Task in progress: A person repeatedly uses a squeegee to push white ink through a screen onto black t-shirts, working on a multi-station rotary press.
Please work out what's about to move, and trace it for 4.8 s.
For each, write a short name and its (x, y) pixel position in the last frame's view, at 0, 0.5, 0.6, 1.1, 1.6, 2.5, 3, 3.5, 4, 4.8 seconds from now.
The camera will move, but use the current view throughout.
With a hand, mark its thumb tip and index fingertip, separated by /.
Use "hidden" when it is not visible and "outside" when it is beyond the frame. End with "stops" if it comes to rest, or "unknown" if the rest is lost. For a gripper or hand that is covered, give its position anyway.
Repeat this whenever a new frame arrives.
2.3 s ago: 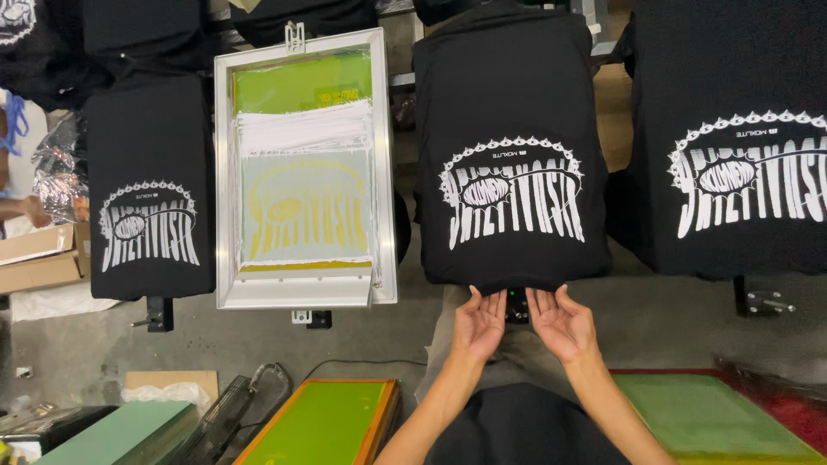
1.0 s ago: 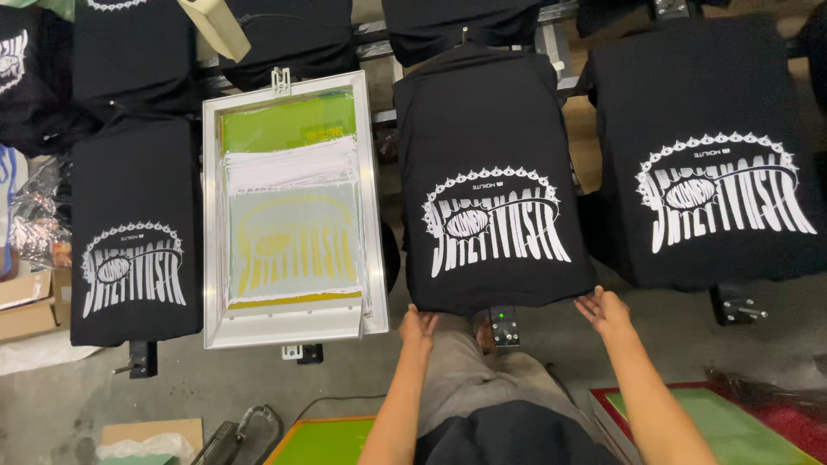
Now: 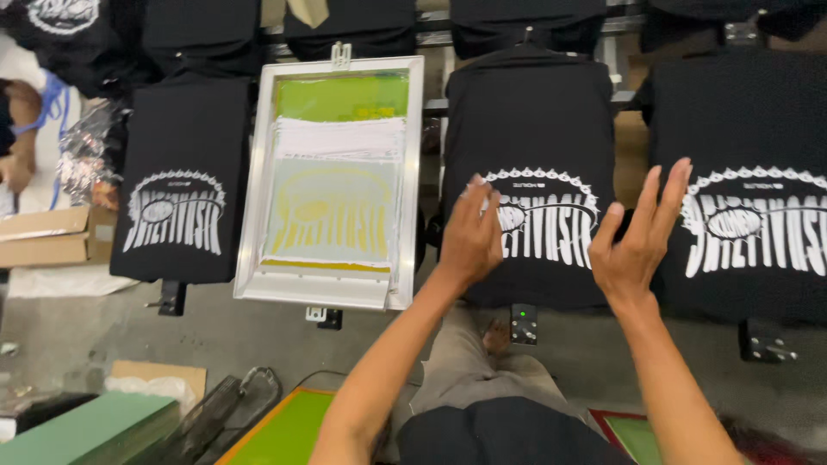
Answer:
aluminium printing screen: (333, 181) (333, 181) (333, 181) (332, 179) (308, 186) (330, 185) stops
metal-handled squeegee: (319, 284) (319, 284) (319, 284) (314, 285) (337, 272) (347, 189) (363, 148) (352, 215) (344, 275) (350, 225)
left hand: (490, 216)/(497, 194) (330, 345)/(332, 341) (306, 333)/(307, 329) (322, 309)/(327, 315) (291, 307)/(299, 314) (323, 309)/(321, 316) (327, 311)/(325, 318) (322, 307)/(323, 314) stops
right hand: (623, 202)/(656, 168) (493, 345)/(492, 339) (478, 330)/(480, 322) (324, 315)/(316, 290) (332, 287)/(327, 271) (331, 194)/(317, 177) (347, 145)/(339, 137) (337, 219)/(330, 211) (329, 281)/(319, 269) (335, 233)/(325, 216)

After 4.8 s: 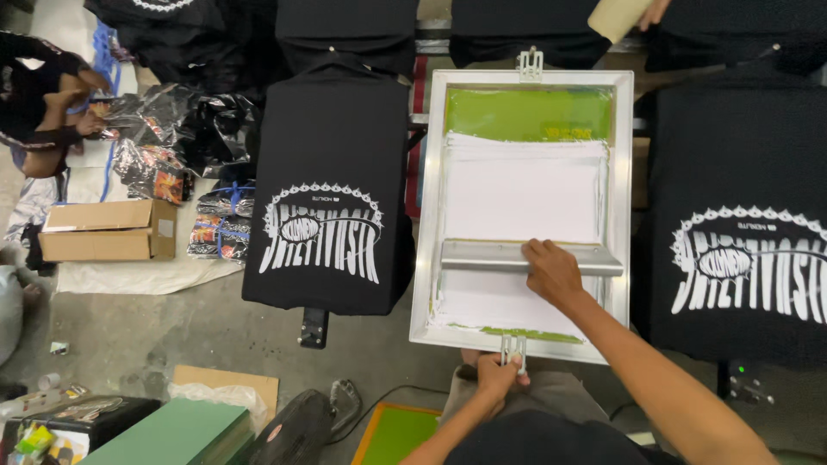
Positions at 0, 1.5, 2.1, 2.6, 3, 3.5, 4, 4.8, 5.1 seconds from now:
metal-handled squeegee: (531, 258) (523, 329) (520, 317) (526, 313) (526, 323) (517, 336) (516, 342) (529, 192) (524, 258)
left hand: (520, 355)/(524, 367) (509, 354)/(510, 366) (455, 331)/(461, 296) (457, 318)/(459, 305) (454, 321)/(462, 311) (449, 350)/(458, 334) (458, 352)/(467, 323) (463, 206)/(476, 181) (459, 264)/(472, 238)
right hand: (540, 273)/(528, 254) (535, 342)/(524, 329) (588, 332)/(582, 313) (582, 329)/(581, 314) (591, 336)/(582, 324) (588, 366)/(578, 339) (572, 375)/(570, 336) (589, 223)/(582, 199) (586, 285)/(578, 255)

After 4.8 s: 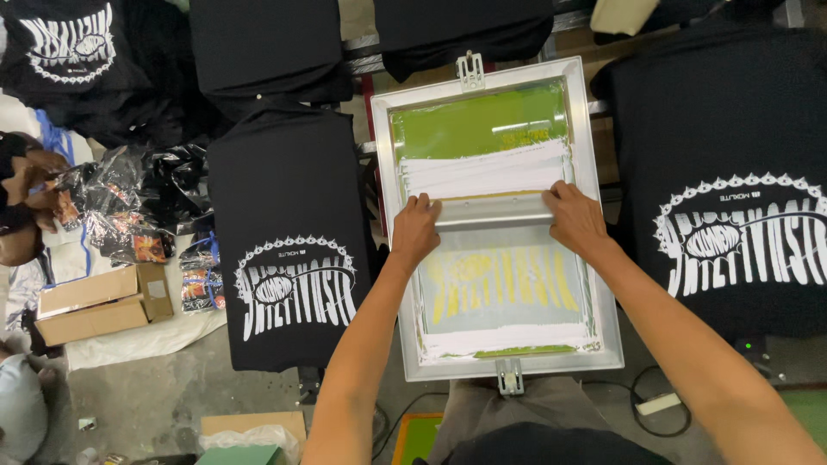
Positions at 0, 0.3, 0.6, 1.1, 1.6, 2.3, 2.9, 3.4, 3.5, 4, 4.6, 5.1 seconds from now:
metal-handled squeegee: (492, 209) (500, 280) (504, 360) (505, 363) (499, 302) (503, 336) (493, 257) (501, 299) (505, 338) (498, 285) (498, 278) (505, 359)
left hand: (428, 237)/(436, 209) (436, 299)/(443, 272) (444, 376)/(448, 350) (449, 387)/(449, 354) (439, 316)/(447, 283) (440, 342)/(449, 319) (431, 266)/(443, 238) (435, 305)/(447, 284) (442, 348)/(452, 324) (437, 297)/(448, 269) (431, 287)/(445, 267) (442, 367)/(453, 344)
right hand: (560, 229)/(548, 206) (569, 295)/(555, 266) (572, 385)/(560, 349) (575, 389)/(561, 349) (557, 327)/(549, 290) (569, 363)/(556, 325) (553, 277)/(543, 245) (567, 332)/(555, 293) (569, 364)/(557, 329) (557, 309)/(547, 274) (569, 301)/(551, 268) (572, 387)/(556, 345)

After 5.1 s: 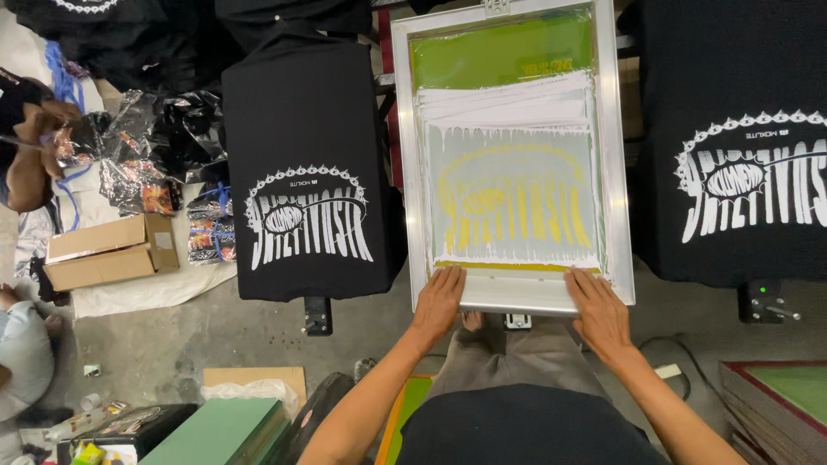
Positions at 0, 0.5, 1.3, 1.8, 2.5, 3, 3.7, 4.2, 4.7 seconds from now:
metal-handled squeegee: (516, 289) (514, 240) (516, 303) (508, 213) (512, 301) (509, 194) (515, 299) (510, 207) (516, 227)
left hand: (451, 295)/(464, 271) (451, 234)/(463, 194) (445, 293)/(464, 266) (446, 193)/(459, 164) (452, 296)/(465, 265) (443, 179)/(460, 146) (455, 298)/(467, 266) (447, 188)/(461, 151) (447, 237)/(454, 219)
right hand: (580, 320)/(568, 277) (572, 236)/(562, 192) (588, 312)/(563, 267) (565, 213)/(557, 172) (575, 312)/(563, 271) (569, 177)/(556, 146) (577, 319)/(565, 272) (570, 186)/(557, 151) (595, 237)/(569, 213)

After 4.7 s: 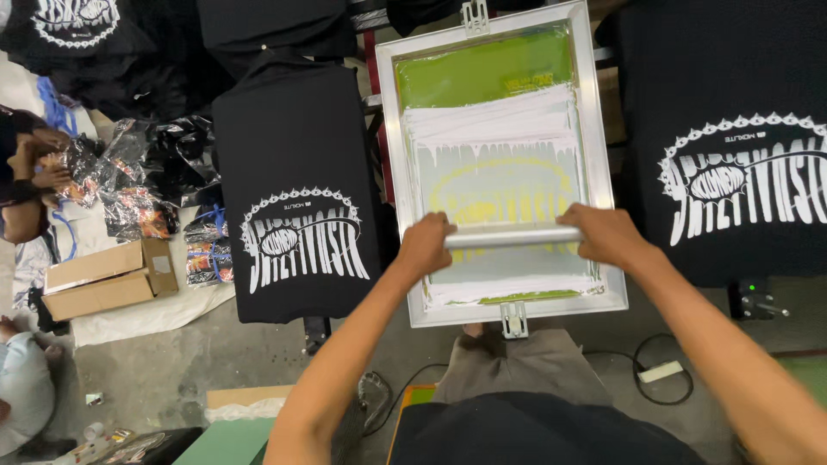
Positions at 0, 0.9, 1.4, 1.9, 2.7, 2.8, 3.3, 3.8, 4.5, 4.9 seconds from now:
aluminium printing screen: (500, 165) (503, 171) (505, 167) (333, 212) (271, 234) (273, 234) (289, 217) (295, 210) stops
metal-handled squeegee: (512, 236) (301, 322) stops
left hand: (443, 254)/(449, 236) (407, 287)/(412, 282) (397, 289)/(408, 297) (244, 323)/(256, 345) (171, 330)/(171, 359) (171, 328)/(168, 358) (194, 310)/(203, 313) (187, 307)/(199, 313) (201, 304)/(214, 311) (202, 305)/(216, 311)
right hand: (586, 249)/(560, 226) (630, 258)/(622, 262) (643, 257)/(635, 272) (462, 287)/(462, 309) (376, 302)/(375, 322) (377, 300)/(376, 318) (383, 286)/(387, 292) (388, 279)/(394, 283) stops

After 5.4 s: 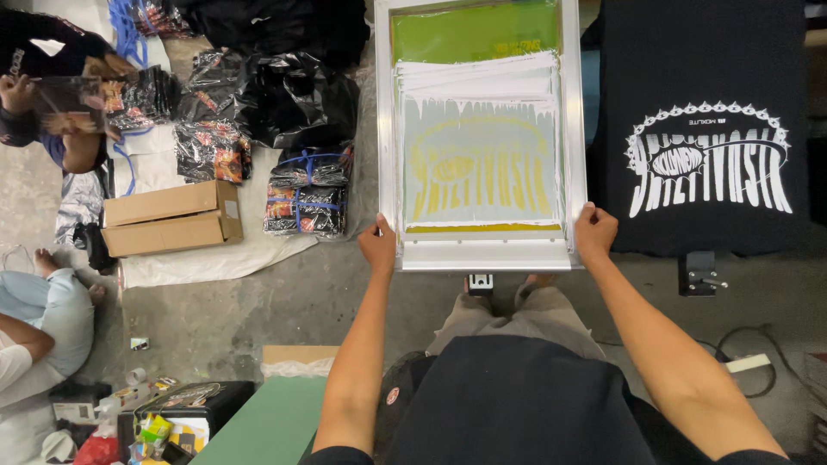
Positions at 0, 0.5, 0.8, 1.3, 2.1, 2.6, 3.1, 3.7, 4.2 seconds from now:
black printed t-shirt: (704, 123) (704, 123) (704, 123) (704, 123) (704, 123) (702, 122) (719, 116) (751, 114) (774, 115)
left hand: (380, 220)/(389, 231) (381, 219)/(386, 227) (385, 222)/(377, 214) (684, 249)/(686, 246) (675, 278)/(670, 277) (671, 250)/(666, 260) (700, 230)/(678, 243) (729, 232)/(723, 232) (755, 251)/(753, 249)
right hand: (590, 207)/(583, 216) (593, 206)/(586, 212) (642, 218)/(648, 189) (758, 261)/(752, 259) (771, 283)/(757, 272) (756, 250)/(739, 257) (783, 234)/(764, 240) outside/(824, 230) outside

